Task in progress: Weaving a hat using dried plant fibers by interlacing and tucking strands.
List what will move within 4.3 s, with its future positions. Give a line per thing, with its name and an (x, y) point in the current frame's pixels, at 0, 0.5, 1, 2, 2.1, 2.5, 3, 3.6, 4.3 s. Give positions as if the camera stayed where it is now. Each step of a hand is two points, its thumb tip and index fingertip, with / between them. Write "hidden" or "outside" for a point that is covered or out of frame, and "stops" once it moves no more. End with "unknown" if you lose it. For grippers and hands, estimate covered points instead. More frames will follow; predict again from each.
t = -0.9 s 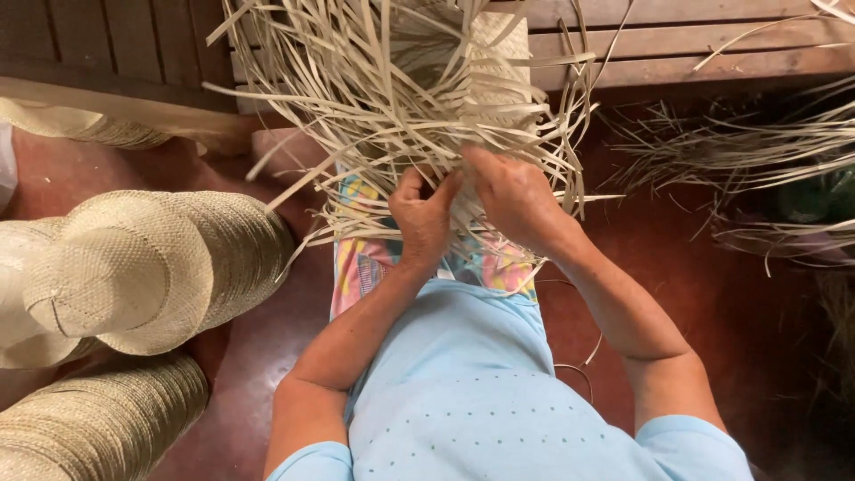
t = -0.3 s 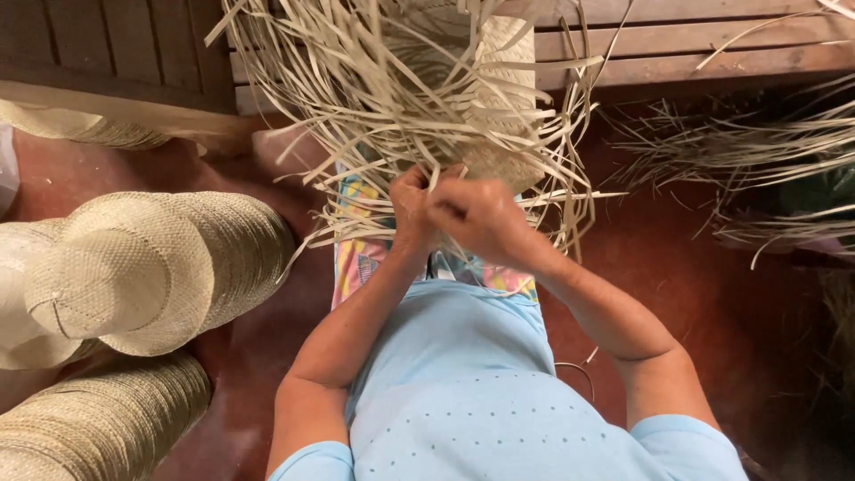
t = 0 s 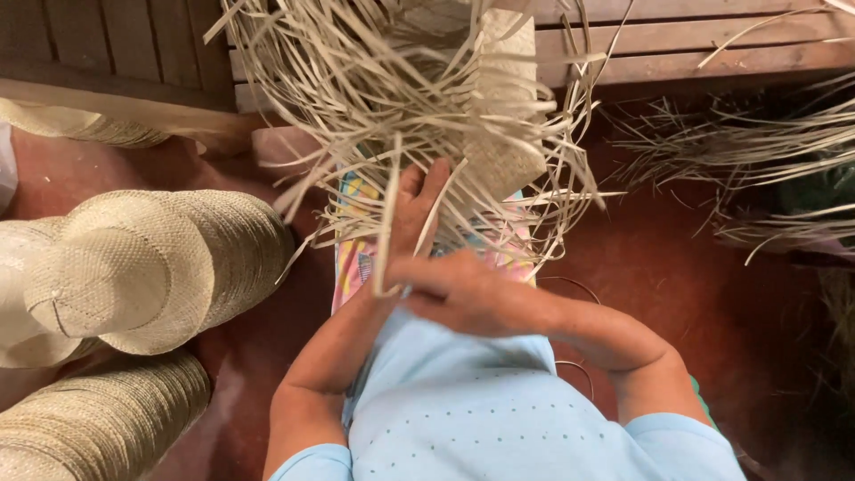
left hand: (442, 169)/(444, 170) (474, 210)/(472, 191) (434, 188)/(429, 193) (442, 198)/(440, 200) (439, 197)/(437, 198) (435, 191)/(438, 203) (447, 185)/(449, 196) (451, 186)/(449, 182) (456, 196)/(451, 192)
right hand: (404, 302)/(368, 278) (469, 192)/(473, 183) (453, 209)/(470, 195) (440, 183)/(438, 183) (440, 184)/(438, 184) (436, 176)/(432, 175) (449, 211)/(450, 204) (488, 200)/(491, 205) (464, 183)/(456, 191)

